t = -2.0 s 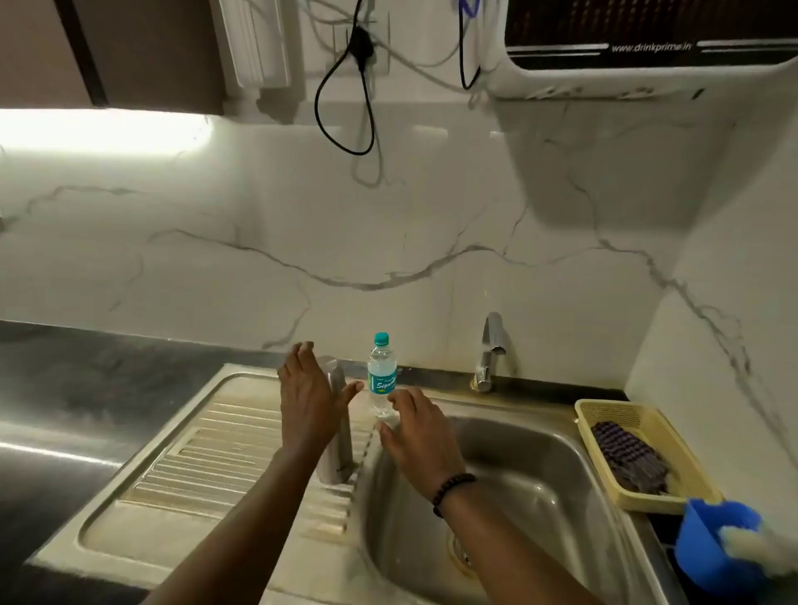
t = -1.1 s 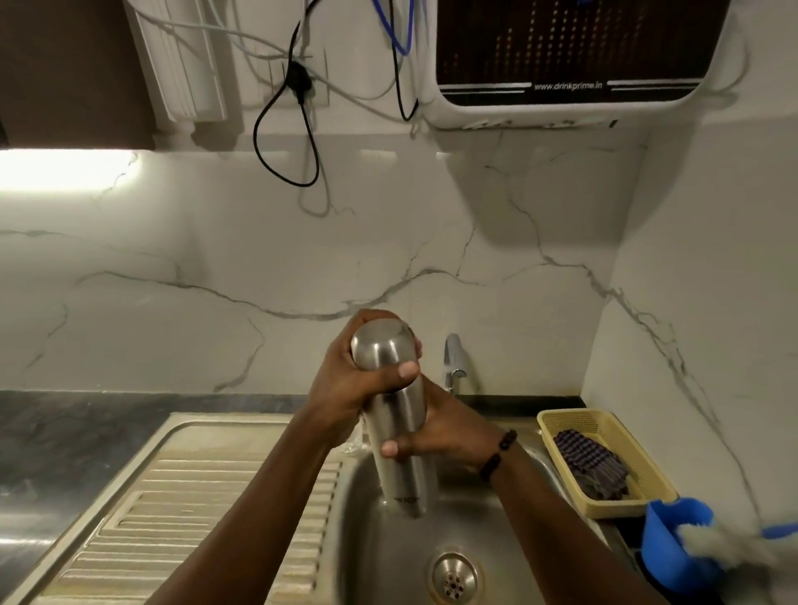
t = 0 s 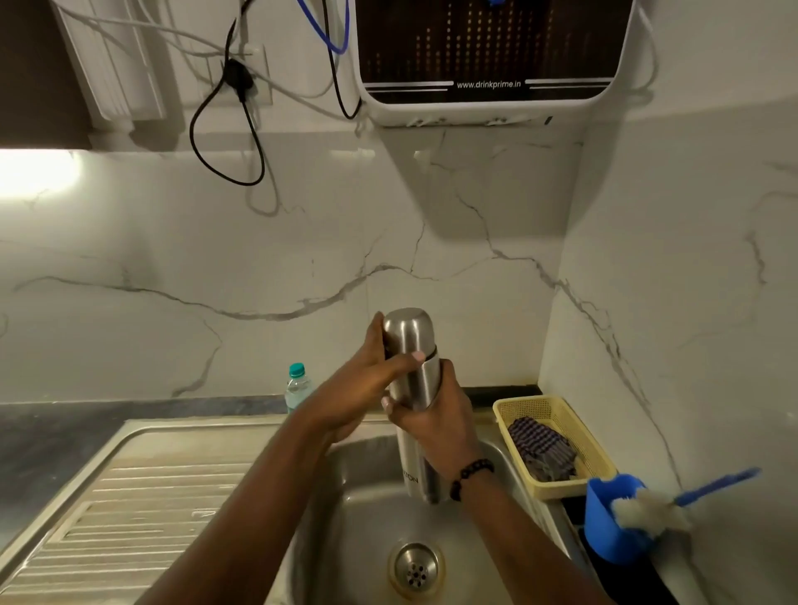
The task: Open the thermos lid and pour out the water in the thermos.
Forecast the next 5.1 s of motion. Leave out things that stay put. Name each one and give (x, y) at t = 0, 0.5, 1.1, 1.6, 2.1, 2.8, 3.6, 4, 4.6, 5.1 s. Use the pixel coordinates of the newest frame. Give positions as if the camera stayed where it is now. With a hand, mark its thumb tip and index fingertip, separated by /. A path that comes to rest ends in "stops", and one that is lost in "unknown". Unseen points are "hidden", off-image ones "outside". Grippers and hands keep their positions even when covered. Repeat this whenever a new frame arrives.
stainless steel thermos body: (420, 427) (416, 440) (393, 492) (372, 500) (358, 491) (405, 446) (406, 452) (402, 443) (375, 494) (359, 497)
steel thermos cup lid: (409, 333) (396, 342) (245, 533) outside outside stops
black thermos stopper: hidden hidden (368, 403) (344, 412) (331, 400) (386, 356) (392, 352) (335, 353) (185, 566) outside
left hand: (430, 352)/(411, 319) (420, 351)/(393, 328) (272, 560)/(245, 515) outside/(239, 572) (335, 413)/(321, 370) (413, 367)/(391, 341) (410, 357)/(397, 341) (357, 329)/(334, 338) (210, 582)/(191, 541) outside/(189, 591)
right hand: (378, 406)/(414, 366) (377, 424)/(412, 377) (354, 476)/(389, 433) (329, 487)/(365, 436) (320, 485)/(340, 418) (371, 435)/(400, 376) (368, 436)/(400, 383) (362, 449)/(399, 396) (337, 486)/(372, 442) (319, 495)/(354, 445)

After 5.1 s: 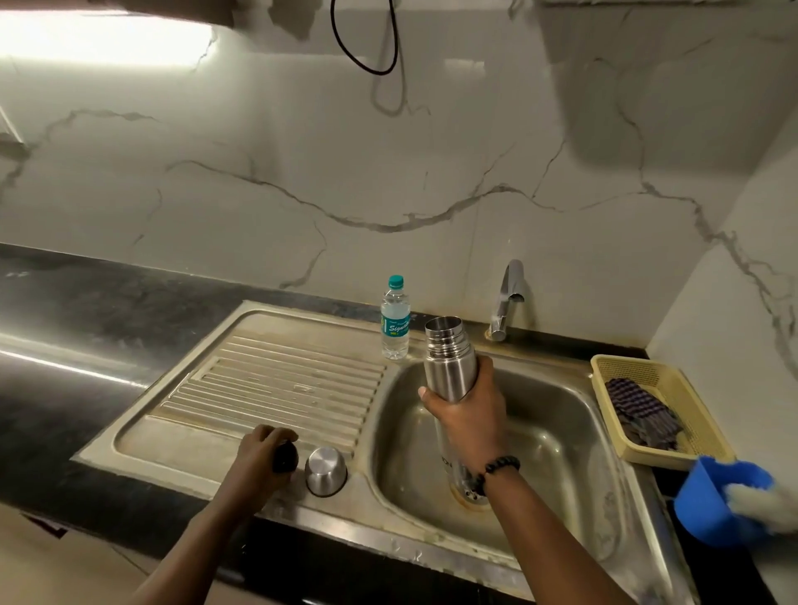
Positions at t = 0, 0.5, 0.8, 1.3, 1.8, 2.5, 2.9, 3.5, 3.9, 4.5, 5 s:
stainless steel thermos body: (456, 405) (468, 413) (499, 413) (532, 463) (547, 449) (573, 416) (589, 403) (607, 386) (613, 381) (626, 368) (634, 358)
left hand: (285, 482)/(293, 442) (276, 409)/(273, 397) (419, 440)/(418, 436) (425, 514)/(416, 515) (424, 519)/(417, 514) (427, 519)/(417, 507) (429, 522)/(422, 512) (430, 521)/(423, 512) (428, 520)/(423, 511) (434, 519)/(420, 513) (426, 514)/(416, 521)
right hand: (417, 395)/(454, 359) (434, 403)/(468, 366) (455, 407)/(492, 353) (494, 462)/(511, 396) (510, 455)/(515, 386) (526, 425)/(527, 359) (538, 412)/(538, 343) (559, 402)/(550, 333) (566, 397)/(556, 332) (582, 387)/(566, 321) (595, 379)/(571, 314)

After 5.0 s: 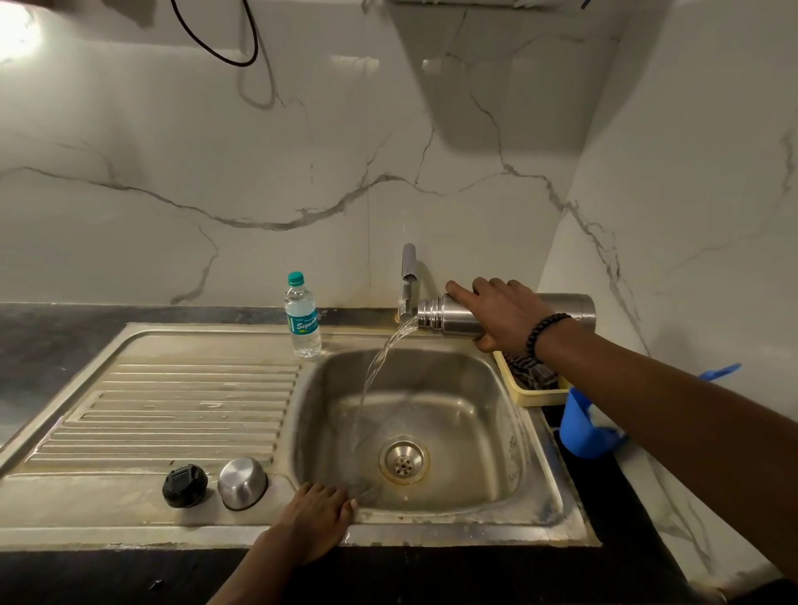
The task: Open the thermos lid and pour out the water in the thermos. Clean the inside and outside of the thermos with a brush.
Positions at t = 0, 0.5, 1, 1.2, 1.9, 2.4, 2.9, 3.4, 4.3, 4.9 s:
stainless steel thermos body: (506, 314) (509, 311) (512, 310) (512, 305) (500, 294) (494, 309) (464, 377) (434, 390) (444, 379) (442, 380)
blue bottle brush with white bristles: (711, 375) (711, 375) (711, 375) (711, 375) (711, 375) (711, 375) (711, 375) (711, 375) (671, 394) (693, 301)
left hand: (352, 498)/(345, 507) (353, 496)/(345, 508) (354, 497)/(345, 509) (351, 501)/(349, 504) (352, 496)/(346, 510) (353, 496)/(346, 510) (358, 496)/(347, 504) (452, 428)/(429, 371) (470, 405)/(438, 358) (465, 407)/(435, 358)
right hand: (480, 338)/(453, 285) (485, 337)/(454, 287) (487, 338)/(454, 287) (491, 333)/(453, 288) (487, 325)/(437, 302) (477, 332)/(438, 300) (422, 399)/(417, 336) (411, 389)/(439, 347) (597, 401)/(598, 386) (631, 324)/(633, 308)

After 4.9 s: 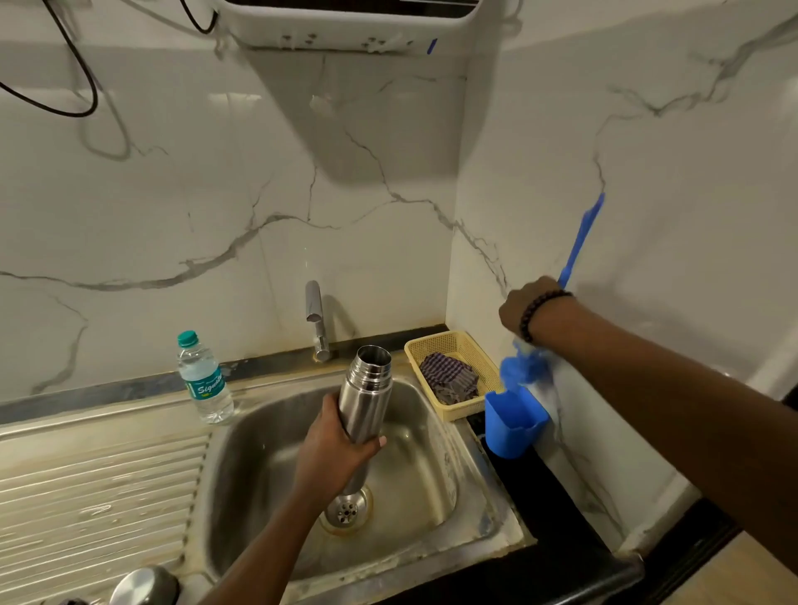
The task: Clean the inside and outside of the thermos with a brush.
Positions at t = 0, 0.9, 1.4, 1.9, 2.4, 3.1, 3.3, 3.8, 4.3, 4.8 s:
stainless steel thermos body: (360, 418) (267, 390) (234, 367) (235, 338) (237, 304) (154, 330) (164, 322) (136, 315) (174, 295) (185, 287)
blue bottle brush with white bristles: (551, 306) (449, 305) (403, 355) (383, 373) (368, 352) (337, 377) (319, 398) (338, 375) (339, 363) (344, 366)
left hand: (387, 441)/(350, 396) (294, 417)/(276, 360) (260, 397)/(249, 340) (246, 361)/(255, 312) (244, 334)/(167, 278) (182, 309)/(165, 324) (189, 304)/(180, 314) (156, 290)/(166, 303) (181, 276)/(188, 285) (197, 276)/(203, 287)
right hand: (518, 328)/(518, 312) (390, 330)/(351, 309) (341, 354)/(355, 365) (322, 383)/(334, 363) (313, 361)/(329, 333) (369, 388)/(373, 394) (359, 397)/(358, 427) (362, 371)/(376, 405) (377, 362)/(392, 396) (364, 382)/(363, 375)

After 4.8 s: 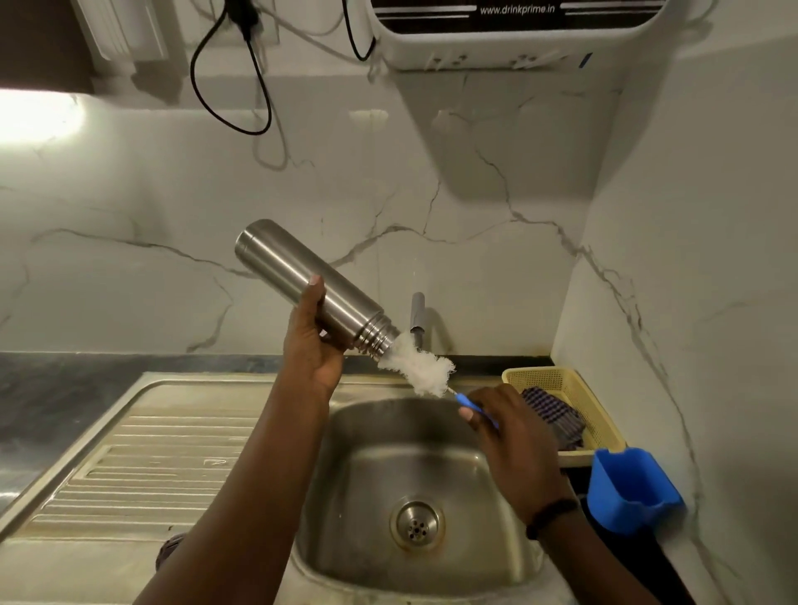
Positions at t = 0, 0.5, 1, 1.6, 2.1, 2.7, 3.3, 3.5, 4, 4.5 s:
stainless steel thermos body: (315, 288) (293, 275) (318, 283) (299, 258) (351, 279) (349, 289) (349, 285) (362, 295) (335, 267) (359, 281)
blue bottle brush with white bristles: (449, 390) (424, 399) (411, 387) (422, 377) (423, 371) (417, 380) (418, 382) (435, 370) (415, 367) (413, 382)
left hand: (328, 281)/(328, 289) (319, 269)/(312, 279) (342, 277)/(338, 281) (337, 260)/(344, 264) (364, 267)/(355, 275) (375, 279)/(358, 285) (375, 281)/(374, 286) (371, 290)/(356, 303) (366, 259)/(347, 265) (382, 282)/(395, 281)
right hand: (464, 410)/(464, 402) (450, 412)/(439, 434) (432, 396)/(425, 432) (435, 371)/(430, 412) (430, 367)/(420, 401) (419, 379)/(419, 421) (424, 379)/(417, 415) (432, 373)/(430, 376) (429, 370)/(428, 417) (420, 374)/(408, 410)

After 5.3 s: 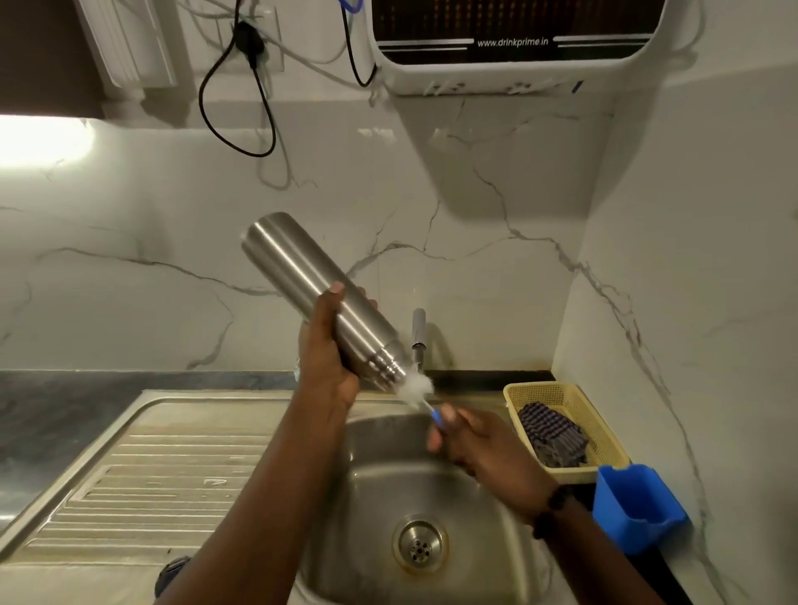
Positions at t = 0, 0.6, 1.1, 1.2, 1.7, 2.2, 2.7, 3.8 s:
stainless steel thermos body: (327, 299) (360, 311) (325, 310) (331, 318) (344, 301) (354, 299) (347, 302) (358, 286)
blue bottle brush with white bristles: (428, 405) (425, 407) (444, 396) (437, 401) (422, 398) (418, 397) (415, 381) (432, 399)
left hand: (351, 291)/(351, 293) (379, 307)/(379, 306) (354, 296)/(341, 306) (358, 307)/(347, 313) (367, 294)/(365, 296) (375, 293)/(387, 291) (375, 289)/(350, 304) (378, 281)/(386, 285)
right hand: (445, 403)/(430, 442) (433, 397)/(418, 426) (462, 405)/(448, 413) (451, 404)/(442, 431) (435, 393)/(417, 429) (425, 384)/(413, 420) (405, 380)/(401, 399) (431, 393)/(435, 437)

